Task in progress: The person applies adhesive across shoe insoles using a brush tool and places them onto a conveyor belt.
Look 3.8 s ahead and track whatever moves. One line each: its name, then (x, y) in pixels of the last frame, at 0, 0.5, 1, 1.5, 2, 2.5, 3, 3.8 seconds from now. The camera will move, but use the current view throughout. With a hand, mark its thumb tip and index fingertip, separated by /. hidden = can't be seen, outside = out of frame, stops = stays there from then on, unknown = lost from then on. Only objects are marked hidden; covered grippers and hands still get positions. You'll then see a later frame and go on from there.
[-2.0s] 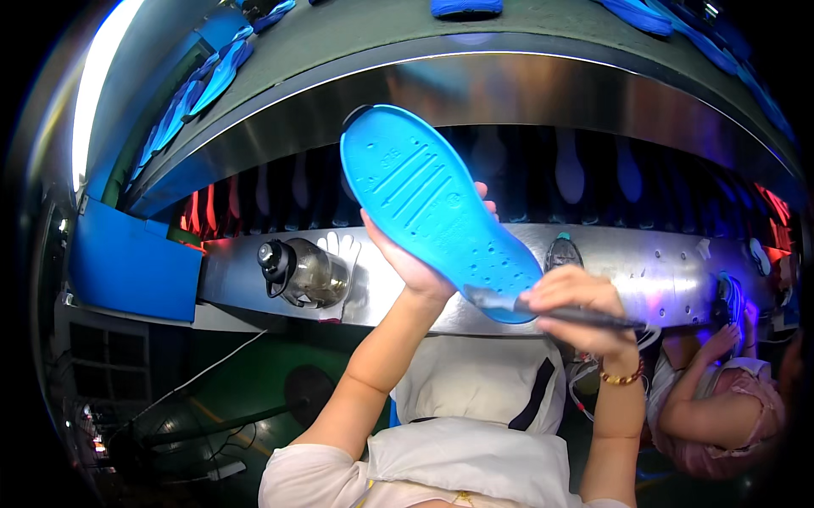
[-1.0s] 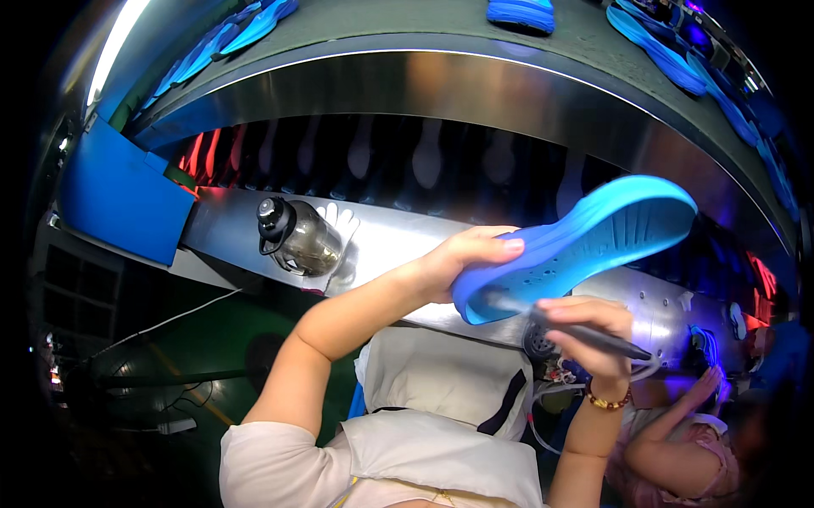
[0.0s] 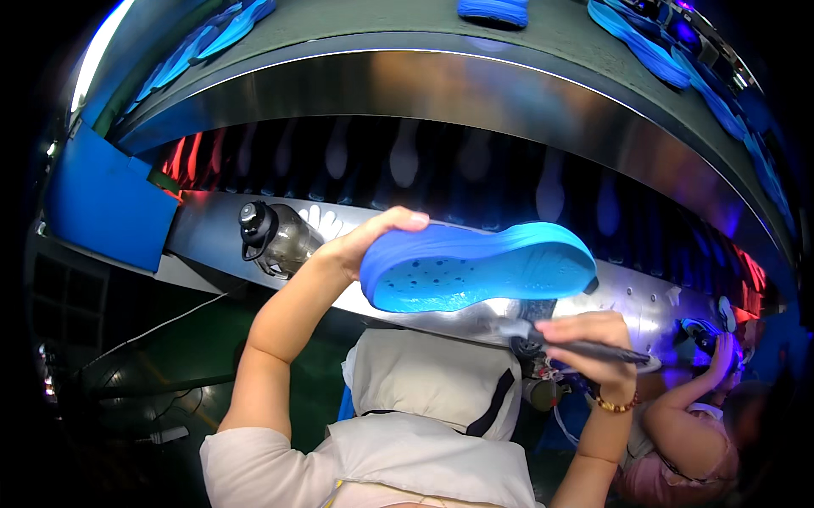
blue shoe sole: (477, 268) (462, 245) (443, 228) (518, 166) (527, 154) (547, 239) (509, 298) (526, 243)
black glue brush with tube: (575, 344) (507, 342) (545, 329) (547, 315) (559, 317) (539, 344) (571, 344) (553, 256)
left hand: (423, 204)/(457, 230) (413, 207)/(472, 213) (371, 182)/(460, 178) (438, 222)/(489, 190) (407, 171)/(501, 163) (483, 200)/(521, 224) (497, 261)/(504, 277) (501, 245)/(514, 231)
right hand: (547, 353)/(545, 335) (497, 338)/(494, 328) (521, 331)/(530, 310) (543, 332)/(546, 301) (534, 326)/(537, 301) (517, 351)/(517, 334) (548, 344)/(542, 332) (518, 252)/(514, 263)

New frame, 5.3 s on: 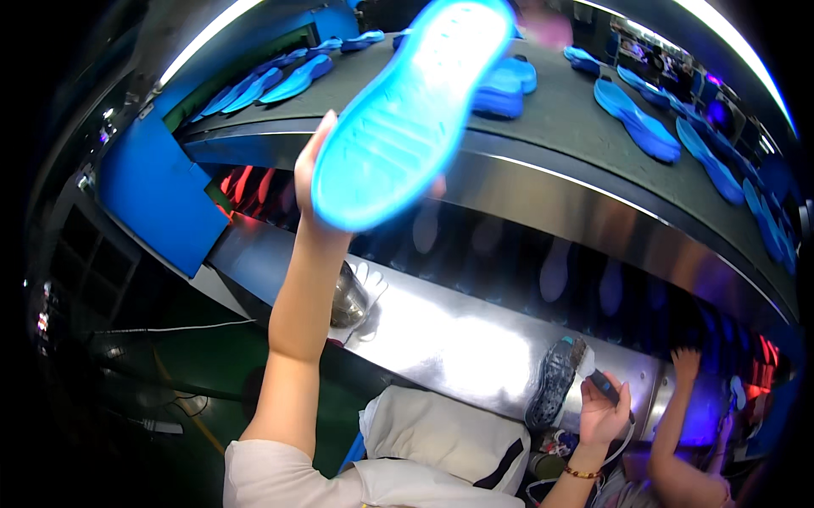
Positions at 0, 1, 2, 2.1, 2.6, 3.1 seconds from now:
blue shoe sole: (410, 112) (379, 83) stops
blue shoe sole: (505, 86) (434, 256) (490, 339) (505, 356) (509, 331) (489, 283)
black glue brush with tube: (600, 382) (590, 382) (529, 407) (570, 370) (545, 399) (545, 404)
left hand: (332, 122)/(407, 112) (342, 279)/(436, 269) (458, 305)/(511, 329) (469, 314)/(524, 339) (463, 296)/(530, 319) (416, 266)/(512, 272)
right hand: (628, 383)/(608, 373) (590, 385)/(593, 369) (517, 410)/(516, 399) (554, 370)/(556, 356) (529, 407)/(531, 387) (534, 409)/(534, 396)

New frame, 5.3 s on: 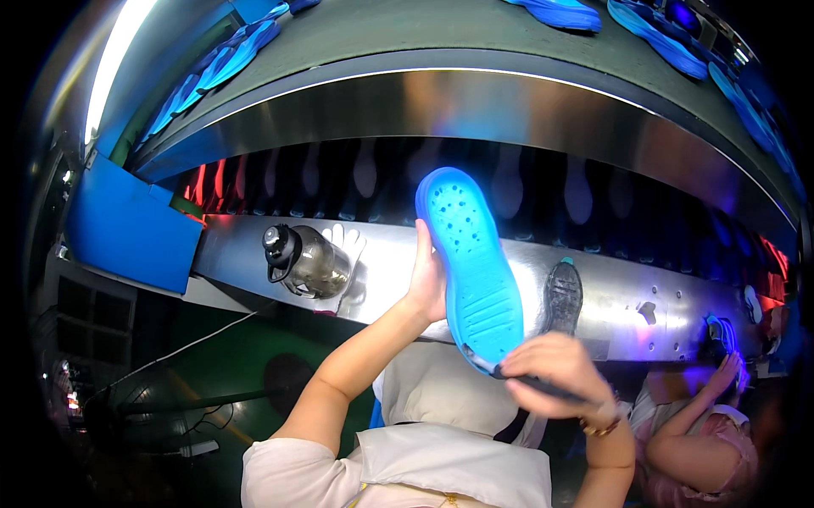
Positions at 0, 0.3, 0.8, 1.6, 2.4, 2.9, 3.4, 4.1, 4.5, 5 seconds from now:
blue shoe sole: (473, 269) (462, 257) (505, 198) (529, 194) (532, 167) (562, 228) (515, 298) (530, 271) (360, 83) (277, 24)
black glue brush with tube: (534, 382) (545, 367) (561, 312) (545, 348) (572, 325) (580, 382) (563, 371) (632, 282) (599, 333) hidden
left hand: (417, 219)/(491, 227) (392, 209)/(481, 205) (395, 185)/(478, 159) (443, 261)/(507, 236) (423, 195)/(497, 186) (486, 198)/(531, 215) (502, 264)/(510, 281) (489, 255)/(516, 263) (231, 128)/(310, 82) unknown
right hand: (516, 372)/(513, 362) (522, 374)/(517, 356) (559, 325)/(556, 298) (528, 362)/(540, 335) (556, 341)/(561, 315) (530, 378)/(529, 366) (547, 369)/(532, 362) (614, 261)/(616, 247) (605, 333)/(602, 316) (597, 322)/(595, 307)

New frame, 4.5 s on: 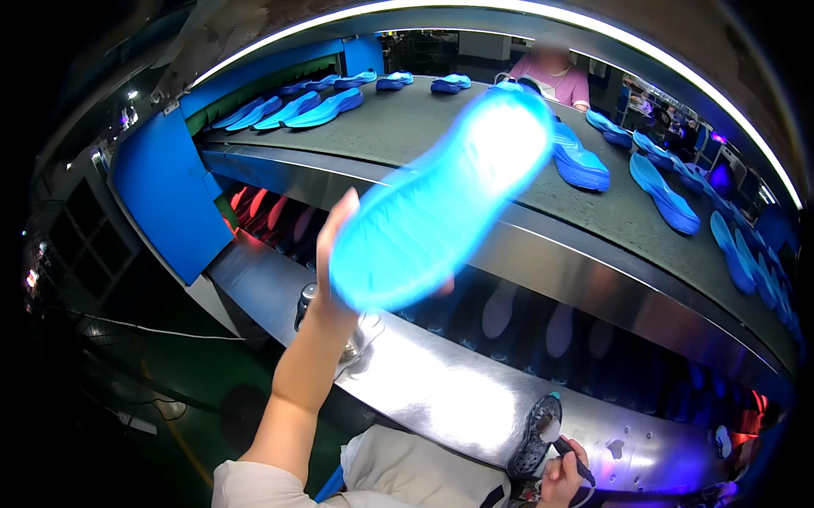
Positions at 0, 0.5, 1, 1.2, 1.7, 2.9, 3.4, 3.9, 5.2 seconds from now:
blue shoe sole: (439, 201) (389, 111) stops
left hand: (348, 205)/(419, 200) outside outside outside outside (594, 227)/(590, 197) (602, 229)/(594, 198) (607, 231)/(601, 199) (616, 235)/(607, 206)

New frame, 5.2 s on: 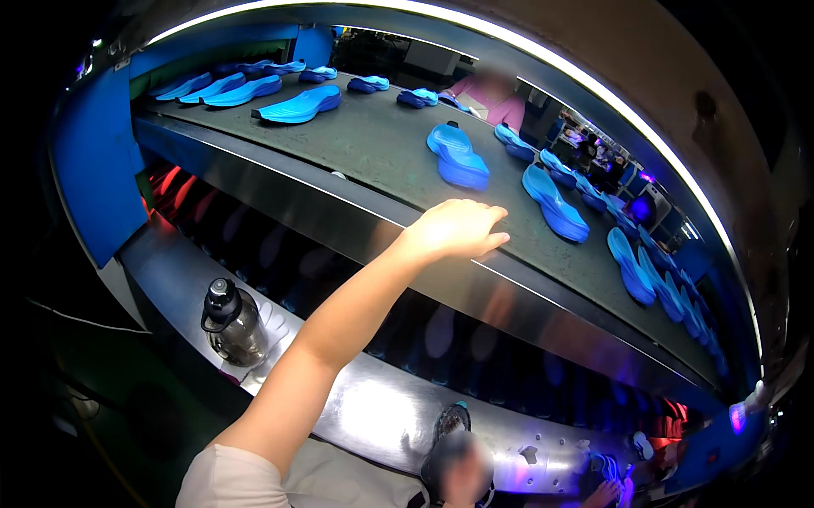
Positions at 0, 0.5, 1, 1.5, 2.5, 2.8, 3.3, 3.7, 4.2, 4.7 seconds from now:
black glue brush with tube: hidden hidden (476, 456) (477, 458) (471, 451) (471, 448) (471, 450) (475, 456) (496, 461) (488, 434)
left hand: (502, 241)/(497, 214) (503, 242)/(497, 215) (499, 237)/(496, 226) (489, 233)/(491, 234) (501, 239)/(498, 240) (502, 239)/(500, 241) (505, 243)/(503, 243) (507, 251)/(501, 248) (492, 402)/(502, 392) (436, 495)/(449, 499)
right hand: (470, 452)/(461, 443) (471, 452)/(464, 444) (477, 455)/(475, 446) (477, 454)/(472, 446) (475, 450)/(473, 445) (473, 451)/(471, 446) (471, 450)/(468, 445) (474, 451)/(471, 442) (489, 446)/(488, 437) (487, 432)/(487, 423)

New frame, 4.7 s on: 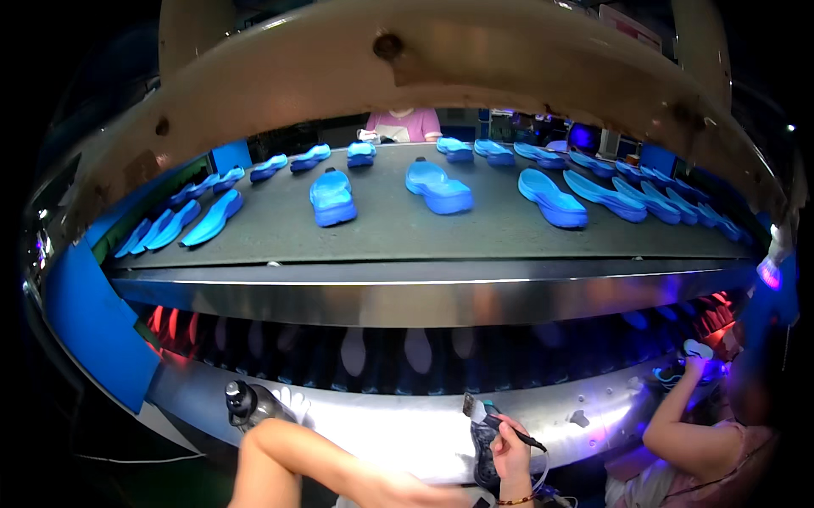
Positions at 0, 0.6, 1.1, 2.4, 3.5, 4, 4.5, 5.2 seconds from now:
blue shoe sole: (332, 198) (339, 195) (391, 189) (401, 443) (411, 440) (409, 438) (408, 430) (419, 424)
black glue brush with tube: (505, 427) (505, 439) (507, 443) (536, 440) (533, 438) (536, 435) (544, 440) (552, 428)
left hand: (413, 493)/(423, 494) (349, 210)/(344, 185) (420, 219)/(437, 191) (387, 447)/(414, 437) (397, 450)/(425, 431) (395, 449)/(423, 431) (399, 448)/(425, 418) (419, 454)/(435, 419)
right hand: (503, 426)/(501, 417) (503, 437)/(500, 430) (500, 443)/(498, 436) (531, 435)/(528, 428) (531, 433)/(526, 427) (536, 432)/(530, 425) (545, 435)/(538, 431) (552, 421)/(545, 416)

